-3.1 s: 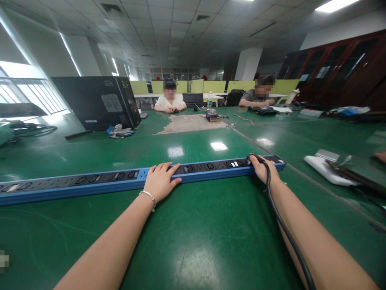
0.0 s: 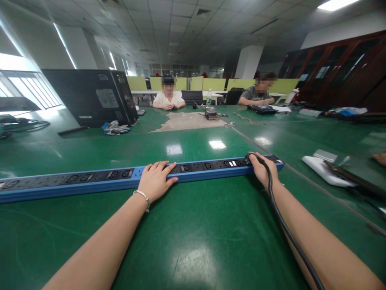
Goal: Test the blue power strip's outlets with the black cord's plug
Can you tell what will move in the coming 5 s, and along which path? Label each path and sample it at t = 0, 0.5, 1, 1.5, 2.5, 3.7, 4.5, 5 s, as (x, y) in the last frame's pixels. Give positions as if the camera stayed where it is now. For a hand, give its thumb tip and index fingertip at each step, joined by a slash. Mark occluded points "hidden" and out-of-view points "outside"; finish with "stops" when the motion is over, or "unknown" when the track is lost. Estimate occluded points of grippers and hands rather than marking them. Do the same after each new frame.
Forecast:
black plug with power cord: hidden (252, 160) (253, 160) (224, 160) (222, 163) (230, 152) (174, 167) (177, 171)
left hand: (176, 178)/(175, 164) (176, 178)/(175, 164) (176, 178)/(175, 164) (176, 178)/(175, 164) (176, 178)/(175, 164) (177, 177)/(170, 162) (170, 173)/(169, 159) (172, 173)/(178, 161)

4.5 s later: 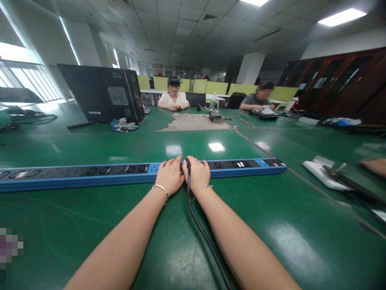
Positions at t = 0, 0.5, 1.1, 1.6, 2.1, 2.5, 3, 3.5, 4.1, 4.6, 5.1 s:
black plug with power cord: (188, 164) (189, 168) (189, 168) (188, 167) (153, 154) (149, 164) (151, 169) (151, 168) (125, 157) (109, 165) (111, 169)
left hand: (183, 170)/(182, 157) (185, 170)/(191, 159) (188, 168)/(192, 161) (187, 166)/(190, 161) (159, 156)/(158, 150) (154, 166)/(153, 159) (157, 169)/(157, 162) (157, 169)/(157, 162) (130, 158)/(128, 151) (116, 167)/(117, 160) (119, 171)/(119, 163)
right hand: (185, 161)/(185, 159) (191, 175)/(188, 160) (196, 176)/(190, 162) stops

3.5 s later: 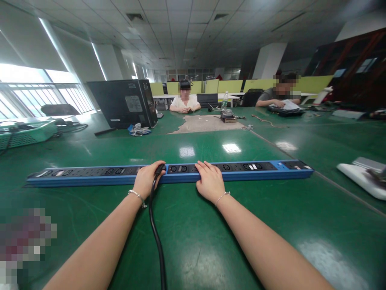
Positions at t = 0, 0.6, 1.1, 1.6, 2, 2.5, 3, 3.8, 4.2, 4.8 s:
black plug with power cord: (159, 169) (136, 159) (123, 166) (124, 170) (124, 170) (124, 170) (154, 165) (159, 170) stops
left hand: (165, 170)/(165, 164) (140, 160)/(139, 154) (128, 168)/(129, 161) (131, 172)/(131, 164) (131, 172)/(132, 165) (131, 172)/(132, 165) (156, 167)/(157, 159) (164, 171)/(165, 164) stops

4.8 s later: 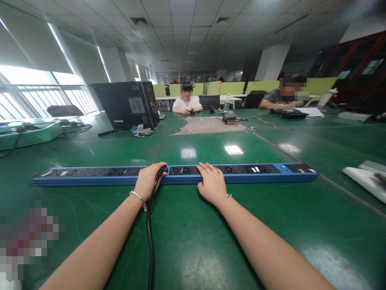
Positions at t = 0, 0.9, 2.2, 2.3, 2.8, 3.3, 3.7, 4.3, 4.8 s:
black plug with power cord: (161, 171) (195, 165) (193, 172) (194, 172) (195, 173) (196, 173) (196, 173) (197, 174) (226, 157)
left hand: (165, 171)/(165, 164) (199, 168)/(199, 161) (192, 176)/(191, 164) (191, 176)/(191, 165) (192, 177)/(192, 166) (195, 177)/(193, 166) (194, 177)/(193, 166) (195, 176)/(193, 166) (201, 180)/(194, 165)
right hand: (202, 181)/(197, 167) (208, 175)/(204, 163) (197, 175)/(190, 166) (197, 174)/(189, 166) (198, 173)/(190, 167) (200, 172)/(191, 168) (199, 172)/(191, 168) (200, 171)/(191, 167) (225, 159)/(222, 153)

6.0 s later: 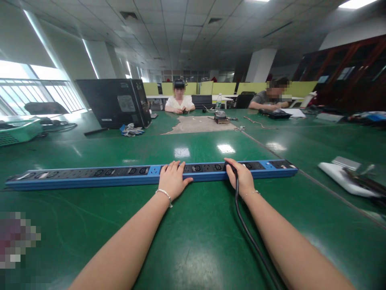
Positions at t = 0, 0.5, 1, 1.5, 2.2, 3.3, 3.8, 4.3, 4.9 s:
black plug with power cord: (232, 167) (232, 166) (233, 166) (267, 162) (263, 165) (276, 161) (272, 160) (274, 163) (275, 164)
right hand: (228, 166)/(224, 160) (226, 165)/(226, 159) (228, 163)/(226, 160) (263, 157)/(263, 159) (257, 162)/(257, 160) (276, 159)/(272, 158) (270, 159)/(268, 157) (269, 163)/(270, 160) (269, 163)/(268, 160)

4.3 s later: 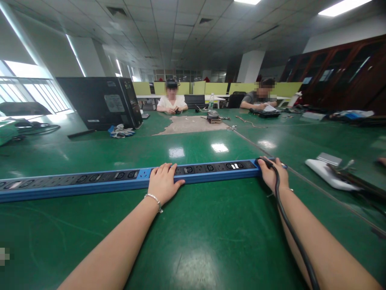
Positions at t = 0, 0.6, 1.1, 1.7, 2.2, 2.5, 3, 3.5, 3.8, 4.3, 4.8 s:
black plug with power cord: (265, 161) (266, 162) (272, 158) (255, 161) (255, 160) (256, 161) (256, 164) (255, 163) (257, 161) (224, 162) (224, 167)
right hand: (259, 161)/(261, 158) (260, 162)/(259, 159) (272, 158)/(268, 155) (253, 160)/(251, 159) (251, 160)/(250, 158) (253, 159)/(253, 159) (250, 164)/(249, 159) (251, 162)/(249, 160) (257, 158)/(256, 157) (222, 163)/(220, 158) (219, 166)/(217, 161)

